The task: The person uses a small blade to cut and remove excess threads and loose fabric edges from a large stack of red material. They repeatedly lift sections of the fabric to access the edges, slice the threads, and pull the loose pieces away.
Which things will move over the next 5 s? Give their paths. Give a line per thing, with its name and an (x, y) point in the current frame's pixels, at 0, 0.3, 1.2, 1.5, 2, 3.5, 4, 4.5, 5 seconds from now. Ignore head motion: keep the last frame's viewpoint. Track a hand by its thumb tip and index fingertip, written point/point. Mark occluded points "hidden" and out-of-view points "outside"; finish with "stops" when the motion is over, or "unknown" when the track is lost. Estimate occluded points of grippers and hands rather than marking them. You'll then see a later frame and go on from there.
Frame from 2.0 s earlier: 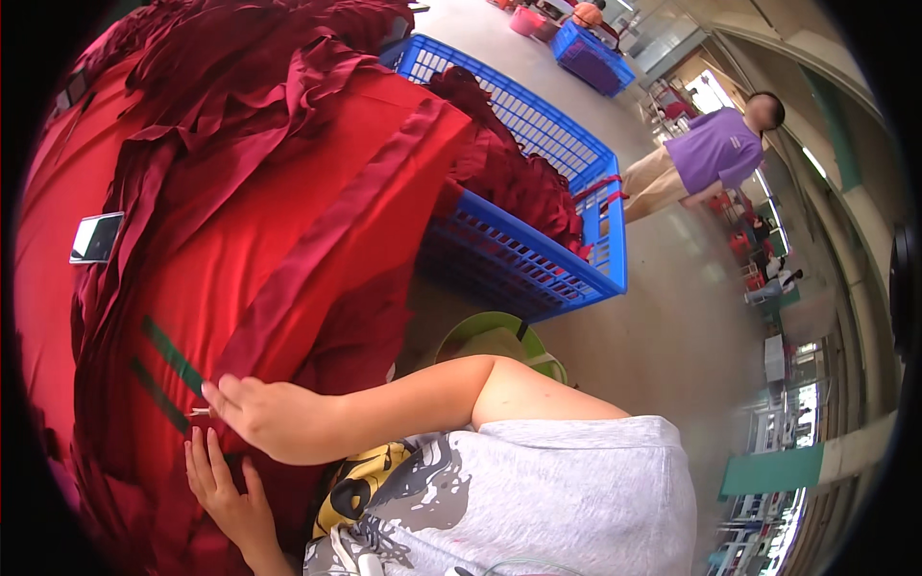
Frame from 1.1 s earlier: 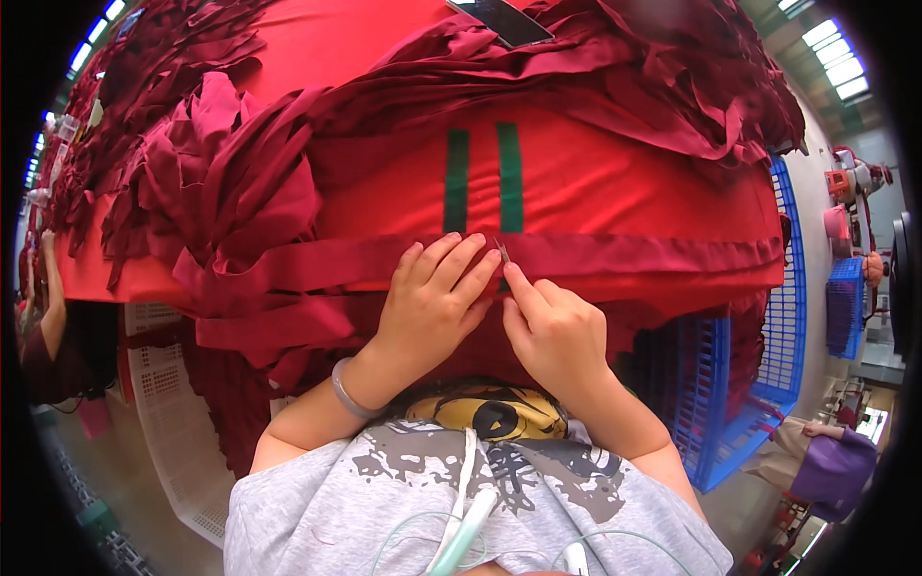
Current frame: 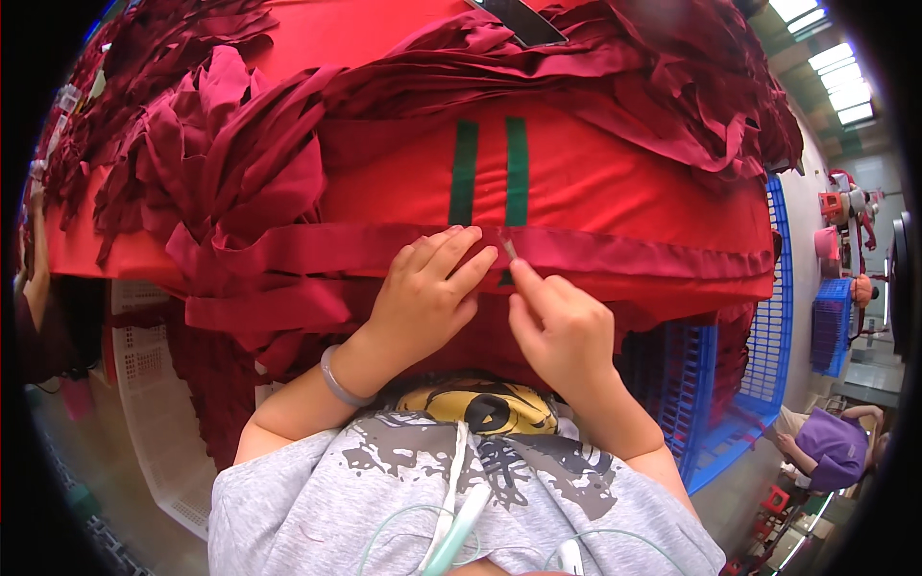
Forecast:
small orange-handled thread cutter: (511, 253) (552, 227) (566, 186) (599, 233) (654, 329) hidden hidden hidden (547, 230)
long dark red fabric strip: (519, 248) (515, 247) (509, 249) (486, 309) hidden hidden hidden hidden hidden
long dark red fabric strip: hidden hidden hidden hidden (455, 90) (536, 230) (534, 248) (524, 246) (517, 250)
left hand: (465, 290)/(488, 249) (464, 290)/(491, 252) (455, 288)/(473, 258) (270, 276)/(273, 260) (439, 132)/(436, 113) (270, 221)/(256, 232) (281, 221)/(273, 214) (434, 297)/(443, 246) (476, 304)/(482, 254)
right hand: (519, 293)/(520, 255) (533, 264)/(543, 228) (552, 198)/(555, 197) (633, 253)/(632, 281) (613, 302)/(590, 311) (789, 260)/(783, 273) (774, 268)/(773, 269) (780, 264)/(783, 259) (562, 277)/(565, 237)

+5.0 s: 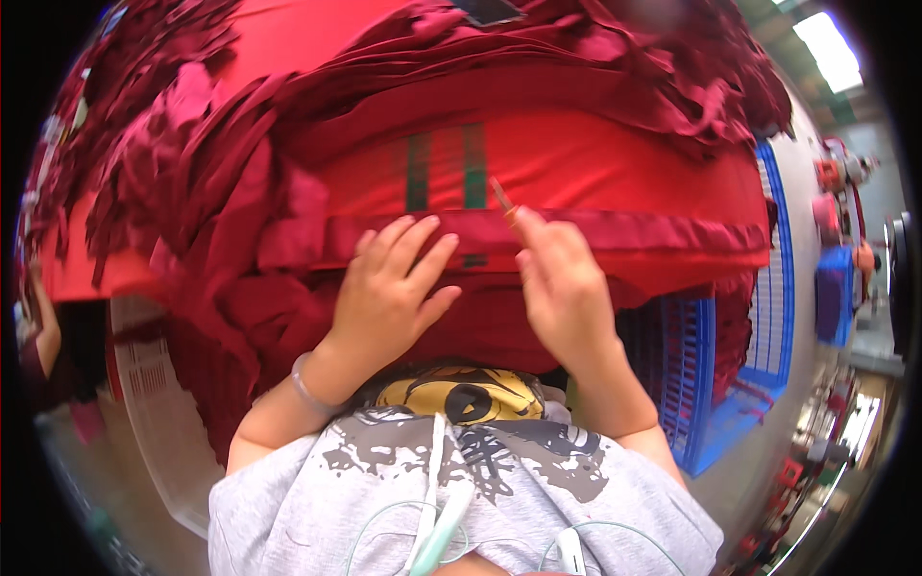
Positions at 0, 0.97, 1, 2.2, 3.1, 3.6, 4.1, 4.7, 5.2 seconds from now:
small orange-handled thread cutter: (509, 207) (554, 193) (556, 188) (467, 239) (483, 205) (449, 210) (575, 211) (598, 262) hidden
long dark red fabric strip: (483, 232) (489, 231) (490, 230) (491, 230) (475, 232) (447, 237) (477, 276) hidden hidden
long dark red fabric strip: hidden hidden hidden hidden hidden hidden hidden (457, 103) (477, 251)
left hand: (446, 290)/(446, 239) (456, 285)/(458, 238) (457, 286)/(458, 238) (440, 281)/(451, 238) (437, 282)/(456, 241) (430, 280)/(434, 237) (434, 286)/(419, 280) (436, 137)/(438, 118) (419, 300)/(418, 287)
right hand: (529, 255)/(528, 213) (502, 233)/(512, 199) (512, 227)/(524, 192) (479, 274)/(477, 240) (483, 250)/(486, 212) (464, 216)/(464, 206) (534, 231)/(525, 240) (553, 273)/(583, 291) (525, 272)/(506, 313)

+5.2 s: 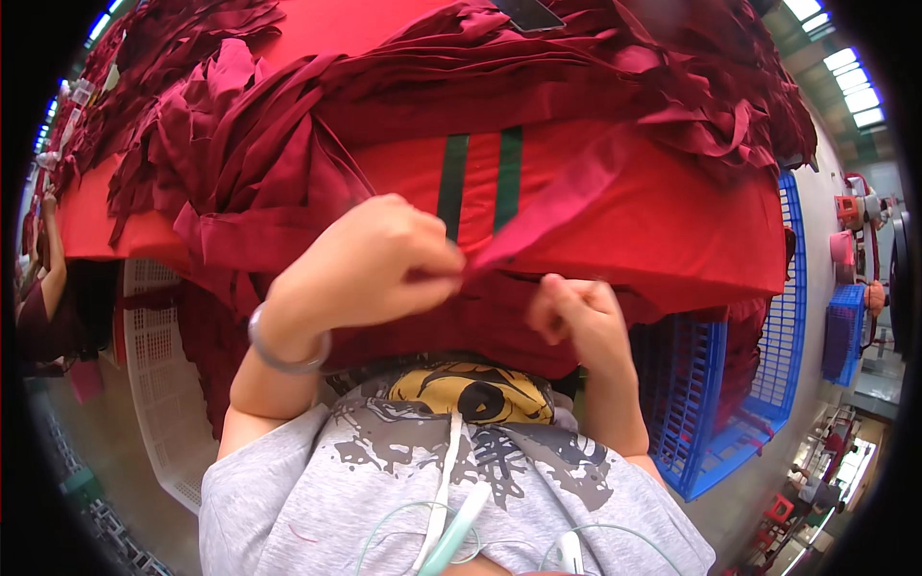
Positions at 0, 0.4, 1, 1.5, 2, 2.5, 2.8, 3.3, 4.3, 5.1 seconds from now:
small orange-handled thread cutter: hidden hidden hidden hidden (496, 252) (543, 202) (491, 243) (490, 231) (528, 196) hidden
long dark red fabric strip: (504, 245) (487, 252) (508, 241) (528, 232) (513, 235) (505, 236) (507, 236) (508, 235) (503, 236) hidden
left hand: (443, 288)/(443, 275) (296, 257)/(290, 259) (334, 202)/(312, 214) (432, 286)/(448, 230) (459, 290)/(465, 234) (478, 293)/(483, 238) (475, 288)/(470, 229) (474, 288)/(471, 232) (471, 291)/(479, 240) (248, 147)/(238, 143)
right hand: (548, 272)/(525, 311) (784, 223)/(774, 189) (788, 274)/(786, 272) (740, 226)/(752, 225) (505, 294)/(510, 249) (531, 242)/(542, 211) (498, 280)/(499, 246) (494, 267)/(495, 234) (527, 221)/(534, 184) (659, 220)/(672, 264)

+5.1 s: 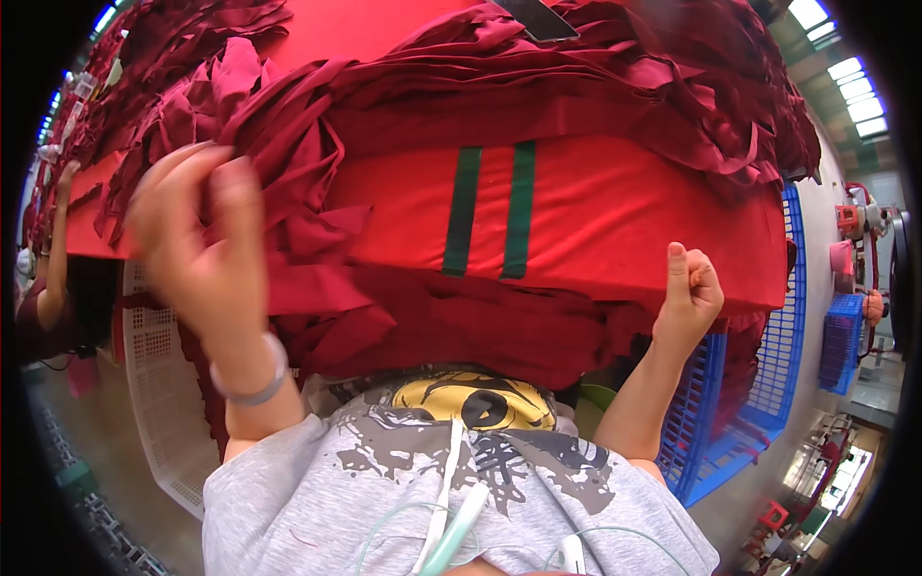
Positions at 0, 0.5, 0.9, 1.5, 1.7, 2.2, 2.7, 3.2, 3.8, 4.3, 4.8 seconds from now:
small orange-handled thread cutter: hidden hidden hidden hidden hidden (761, 281) (573, 227) (511, 245) (498, 245) (513, 234) (515, 247)
long dark red fabric strip: hidden (547, 116) (519, 300) (521, 250) (529, 248) (514, 246) (525, 252) (527, 252) (521, 252) (522, 254) (508, 245)
left hand: (262, 152)/(251, 147) (542, 130)/(527, 121) (427, 368)/(436, 345) (322, 222)/(312, 222) (315, 213)/(307, 204) (434, 297)/(455, 252) (478, 298)/(494, 243) (492, 313)/(503, 249) (480, 299)/(483, 240) (482, 303)/(494, 253) (483, 301)/(489, 253)
right hand: (672, 243)/(682, 286) (660, 278)/(661, 317) (605, 220)/(546, 192) (801, 278)/(798, 277) (789, 282)/(794, 287) (759, 276)/(758, 279) (573, 268)/(591, 221) (516, 290)/(521, 253) (505, 286)/(508, 251) (514, 282)/(516, 247) (527, 277)/(529, 236)

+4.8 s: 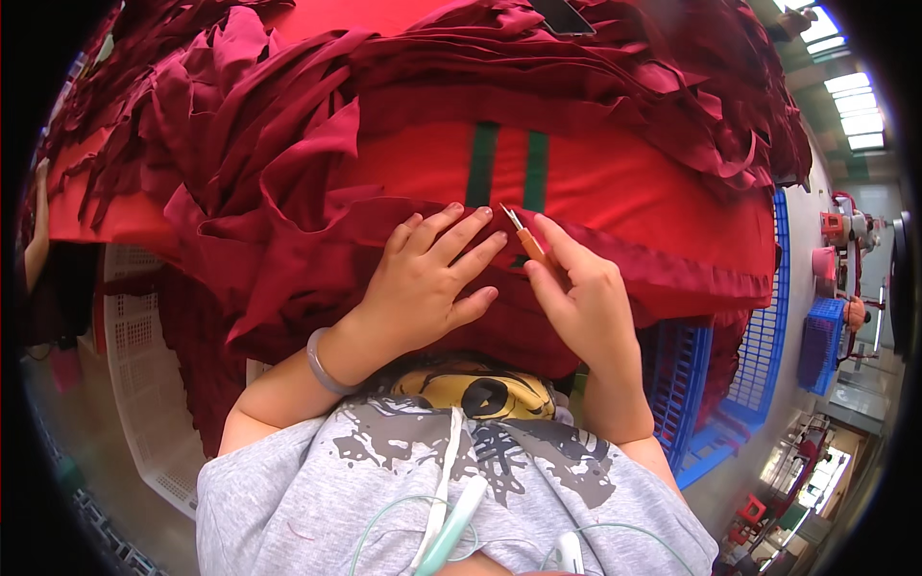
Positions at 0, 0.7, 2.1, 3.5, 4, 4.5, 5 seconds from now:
small orange-handled thread cutter: (524, 236) (515, 241) hidden hidden (532, 248) (510, 263) (520, 256)
long dark red fabric strip: (516, 233) (496, 246) hidden hidden hidden hidden hidden
long dark red fabric strip: hidden hidden (560, 309) (538, 253) stops
left hand: (488, 290)/(496, 241) (486, 267)/(488, 237) (444, 337)/(452, 318) (352, 207)/(353, 193) unknown
right hand: (536, 266)/(538, 225) (499, 250)/(504, 243) (737, 276)/(738, 231) (779, 253)/(776, 255) (534, 290)/(547, 242) (521, 305)/(528, 262) (522, 300)/(527, 264)

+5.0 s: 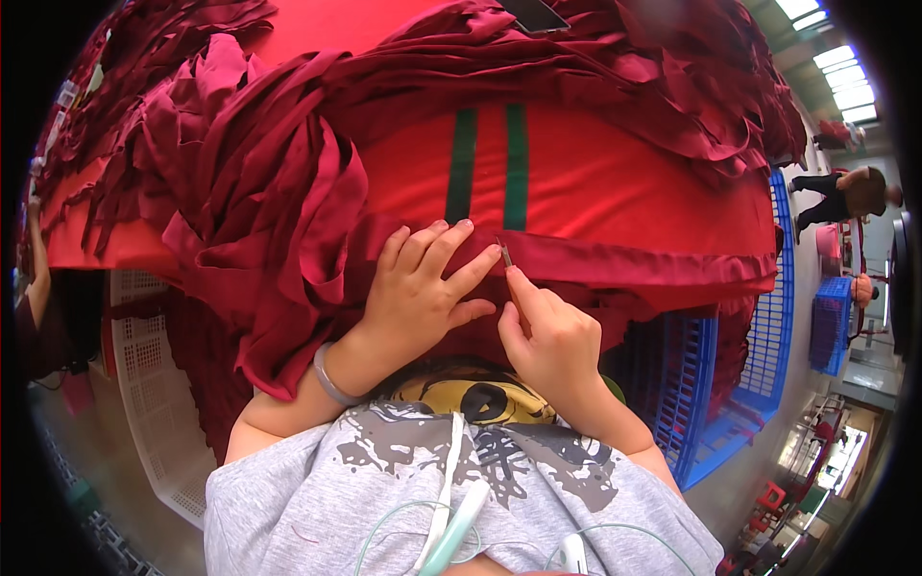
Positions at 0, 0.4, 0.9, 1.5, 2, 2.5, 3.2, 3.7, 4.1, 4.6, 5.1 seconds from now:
small orange-handled thread cutter: (507, 259) (505, 254) (499, 256) (494, 253) (501, 254) (536, 228) (494, 221) (592, 239) (678, 261) (708, 318) (664, 296)
long dark red fabric strip: (519, 253) (519, 254) (515, 254) (513, 252) (515, 253) (515, 252) (496, 249) (473, 287) hidden hidden hidden
long dark red fabric strip: hidden hidden hidden hidden hidden hidden hidden hidden (447, 78) (467, 119) (455, 109)
left hand: (486, 303)/(493, 251) (481, 300)/(481, 244) (471, 295)/(479, 243) (468, 292)/(479, 244) (471, 295)/(487, 255) (474, 298)/(493, 257) (461, 288)/(488, 253) (315, 270)/(319, 266) (437, 100)/(432, 77) (446, 137)/(434, 125) (418, 120)/(412, 102)
right hand: (513, 302)/(515, 266) (513, 299)/(513, 261) (512, 297)/(508, 261) (500, 290)/(500, 256) (514, 294)/(510, 257) (532, 270)/(543, 231) (510, 226)/(510, 218) (632, 206)/(623, 199) (646, 250)/(638, 240) (668, 284)/(662, 319) (631, 270)/(620, 304)

